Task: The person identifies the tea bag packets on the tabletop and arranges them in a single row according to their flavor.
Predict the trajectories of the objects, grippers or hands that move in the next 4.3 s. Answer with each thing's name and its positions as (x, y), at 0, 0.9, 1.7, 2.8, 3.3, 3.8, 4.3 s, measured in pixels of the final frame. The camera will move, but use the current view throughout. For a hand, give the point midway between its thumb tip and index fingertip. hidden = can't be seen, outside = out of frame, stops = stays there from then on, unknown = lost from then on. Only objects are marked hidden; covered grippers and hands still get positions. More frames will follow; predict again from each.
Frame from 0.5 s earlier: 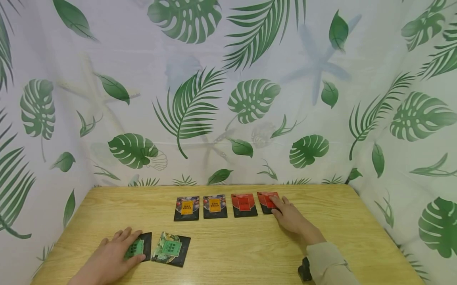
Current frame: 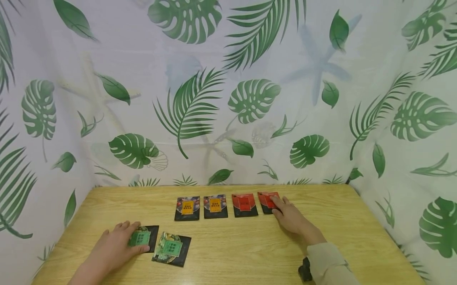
green and black tea bag packet: (142, 239) (148, 229) (153, 221) (154, 215) (157, 211) stops
left hand: (160, 227) (163, 220) (165, 214) (169, 206) (172, 203) stops

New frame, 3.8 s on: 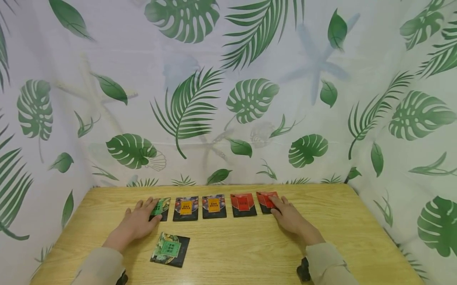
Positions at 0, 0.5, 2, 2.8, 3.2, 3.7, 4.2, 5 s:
green and black tea bag packet: (170, 249) (170, 249) (170, 249) (170, 249) (170, 249) (170, 249) (165, 248) (150, 244)
left hand: (173, 201) (173, 201) (177, 214) (187, 232) (188, 236) (187, 236) (181, 236) (166, 232)

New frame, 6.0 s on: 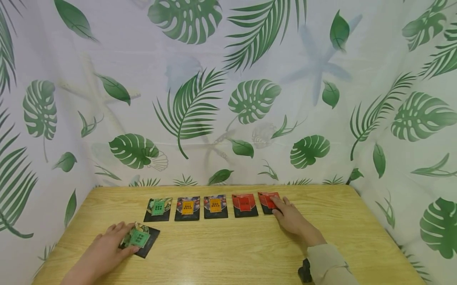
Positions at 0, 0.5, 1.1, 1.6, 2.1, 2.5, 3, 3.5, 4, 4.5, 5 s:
green and black tea bag packet: (141, 239) (139, 237) (133, 237) (134, 234) (130, 231) (128, 228) (126, 225) (127, 222) (128, 218) (130, 215) (130, 213)
left hand: (153, 227) (153, 225) (148, 227) (151, 225) (147, 222) (148, 218) (146, 216) (147, 213) (147, 210) (150, 205) (150, 203)

